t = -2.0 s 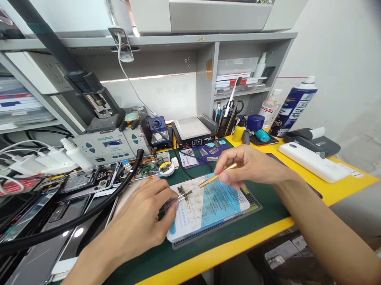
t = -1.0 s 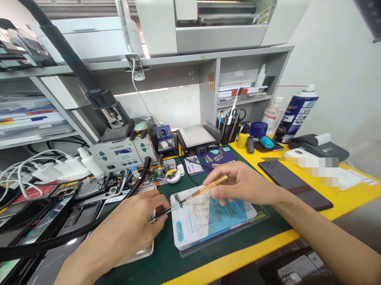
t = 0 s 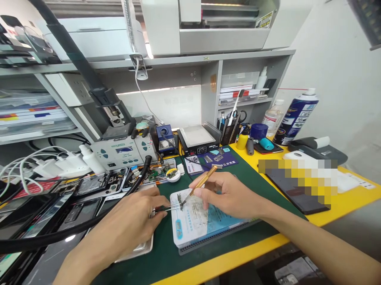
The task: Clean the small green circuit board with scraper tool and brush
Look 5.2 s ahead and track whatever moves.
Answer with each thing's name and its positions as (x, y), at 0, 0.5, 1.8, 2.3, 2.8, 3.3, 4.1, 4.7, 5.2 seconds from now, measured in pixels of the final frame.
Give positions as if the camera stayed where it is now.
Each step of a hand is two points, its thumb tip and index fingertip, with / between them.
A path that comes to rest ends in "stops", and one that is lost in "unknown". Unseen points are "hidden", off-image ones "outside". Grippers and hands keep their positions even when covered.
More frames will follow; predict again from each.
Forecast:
small green circuit board: (180, 200) (179, 207) (180, 207) (179, 208) (179, 208) (179, 208) (180, 209) (181, 207) (181, 206)
metal tweezers: (165, 209) (163, 218) (164, 218) (163, 219) (163, 219) (163, 219) (164, 217) (171, 216) (174, 217)
left hand: (162, 209)/(169, 213) (162, 220)/(166, 226) (162, 222)/(165, 222) (159, 202)/(159, 211) (158, 197)/(157, 203) (163, 204)/(164, 209) (161, 222)/(163, 221) (167, 221)/(164, 229) (168, 221)/(161, 231)
right hand: (194, 192)/(191, 192) (191, 191)/(190, 194) (190, 200)/(190, 199) (198, 195)/(194, 188) (208, 174)/(205, 172) (214, 165)/(212, 165) (216, 187)/(204, 174) (189, 217)/(180, 210) (188, 204)/(184, 206)

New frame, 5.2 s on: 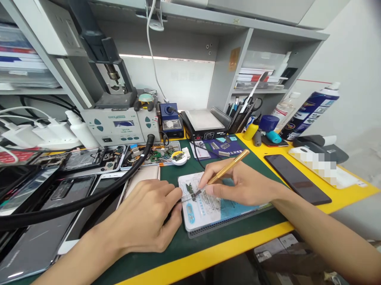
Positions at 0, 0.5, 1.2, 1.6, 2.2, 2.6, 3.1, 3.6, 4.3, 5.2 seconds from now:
black and white toothbrush: (248, 100) (248, 100) (248, 100) (248, 100) (248, 100) (248, 100) (246, 104) (281, 115) (255, 266) (230, 250)
metal tweezers: (181, 200) (181, 201) (180, 201) (181, 201) (176, 203) (174, 204) (175, 201) (175, 201) (179, 200) (183, 199)
left hand: (179, 205)/(171, 215) (178, 206)/(170, 217) (178, 204)/(170, 216) (178, 205)/(170, 217) (178, 205)/(175, 213) (173, 200)/(176, 203) (171, 201)/(172, 204) (174, 205)/(175, 205) (182, 206)/(179, 205) (184, 205)/(181, 206)
right hand: (206, 189)/(200, 190) (206, 189)/(201, 190) (206, 189)/(199, 191) (207, 193)/(200, 191) (227, 177)/(216, 172) (232, 133)/(233, 134) (240, 97)/(245, 93) (293, 105)/(294, 89) (235, 251)/(238, 252) (214, 240)/(214, 235)

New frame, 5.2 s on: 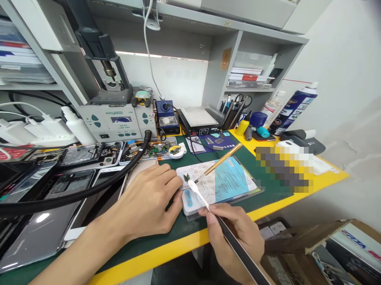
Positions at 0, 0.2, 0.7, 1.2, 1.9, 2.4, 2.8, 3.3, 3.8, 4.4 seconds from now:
small green circuit board: (187, 178) (187, 179) (187, 179) (188, 179) (189, 179) (189, 178) (188, 178) (188, 178) (188, 179) (195, 170)
gold-handled scraper tool: (218, 162) (218, 162) (218, 162) (218, 162) (218, 162) (218, 162) (218, 162) (219, 162) (214, 162) (218, 149)
black and white toothbrush: (224, 226) (223, 227) (220, 227) (219, 226) (217, 227) (222, 224) (257, 222) (257, 173) (247, 162) (253, 143)
metal tweezers: (181, 188) (181, 189) (181, 189) (182, 189) (181, 189) (180, 188) (182, 188) (184, 188) (182, 188) (186, 177)
left hand: (182, 191)/(180, 193) (183, 191)/(182, 192) (183, 190)/(183, 192) (183, 191)/(184, 192) (183, 191)/(184, 194) (183, 190)/(185, 192) (183, 191)/(185, 190) (183, 191)/(183, 192) (181, 192)/(183, 191) (184, 182)/(189, 176)
right hand: (210, 219)/(209, 213) (210, 219)/(209, 214) (210, 221)/(208, 214) (212, 221)/(210, 215) (212, 221)/(210, 217) (216, 217)/(217, 216) (249, 208)/(244, 199) (230, 160)/(223, 153) (221, 150)/(214, 153) (227, 134)/(219, 134)

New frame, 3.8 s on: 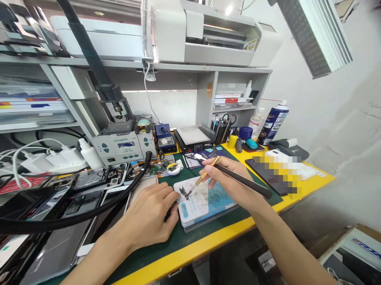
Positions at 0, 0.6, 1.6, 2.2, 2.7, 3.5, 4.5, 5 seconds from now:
small green circuit board: (183, 192) (189, 184) (169, 163) (198, 150) (179, 148) (182, 154) stops
gold-handled scraper tool: (204, 175) (205, 164) (201, 169) stops
black and white toothbrush: (229, 173) (232, 157) (220, 146) (227, 140) (222, 141) (211, 137) (211, 141) (209, 142)
metal tweezers: (179, 200) (181, 190) (170, 184) (195, 172) (183, 170) (183, 170) (183, 170) hidden
left hand: (177, 204)/(179, 204) (179, 195)/(184, 189) (171, 175)/(172, 175) (196, 157)/(195, 157) (181, 156)/(179, 157) (184, 162)/(185, 165) stops
right hand: (206, 165)/(202, 167) (208, 152)/(204, 152) (208, 148)/(208, 146) (213, 138)/(209, 144) (213, 135)/(208, 141) (208, 134)/(205, 138) (205, 141)/(205, 143) (204, 141)/(204, 144)

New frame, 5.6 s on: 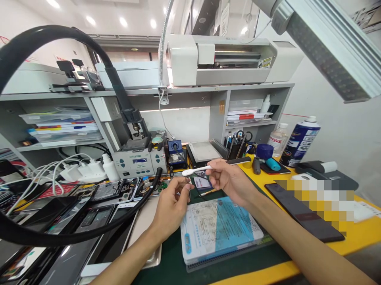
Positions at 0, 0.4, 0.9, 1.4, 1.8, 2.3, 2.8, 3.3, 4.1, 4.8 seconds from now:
black and white toothbrush: (216, 166) (217, 168) (216, 165) (217, 166) (217, 164) (213, 200) (210, 206) (207, 206) (211, 202) (207, 216)
right hand: (211, 163)/(211, 166) (210, 164)/(212, 168) (212, 162)/(211, 165) (212, 161)/(212, 165) (213, 159)/(211, 163) (199, 193)/(195, 181) (200, 197)/(197, 193) (197, 200)/(194, 195) (200, 185)/(199, 186) (197, 200)/(187, 202)

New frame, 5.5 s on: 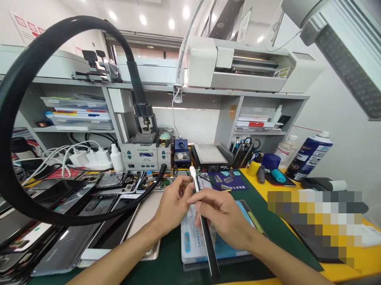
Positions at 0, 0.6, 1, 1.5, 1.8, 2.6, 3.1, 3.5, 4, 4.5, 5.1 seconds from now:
black and white toothbrush: (202, 217) (204, 212) (209, 214) (207, 215) (212, 215) (215, 216) (212, 212) stops
right hand: (197, 205)/(187, 208) (196, 201)/(185, 203) (199, 203)/(188, 208) (199, 200)/(187, 204) (202, 200)/(190, 206) (202, 198)/(194, 203) stops

